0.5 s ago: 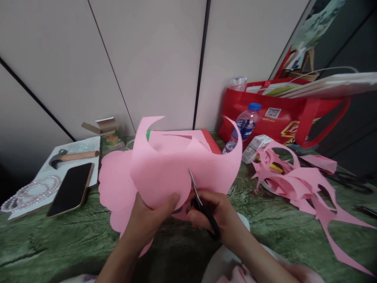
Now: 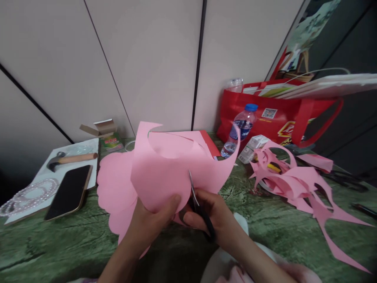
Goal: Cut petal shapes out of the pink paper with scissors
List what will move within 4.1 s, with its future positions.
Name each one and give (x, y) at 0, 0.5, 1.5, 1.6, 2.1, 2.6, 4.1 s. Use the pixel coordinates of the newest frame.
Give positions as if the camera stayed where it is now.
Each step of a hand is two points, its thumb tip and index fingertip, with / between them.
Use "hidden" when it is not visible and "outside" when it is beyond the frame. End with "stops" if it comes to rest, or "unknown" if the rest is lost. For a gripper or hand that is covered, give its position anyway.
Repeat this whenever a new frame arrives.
left hand: (179, 193)/(169, 201) (179, 193)/(168, 180) (177, 193)/(172, 181) (176, 193)/(171, 180) (175, 193)/(170, 181) (173, 187)/(172, 206) (185, 200)/(183, 191)

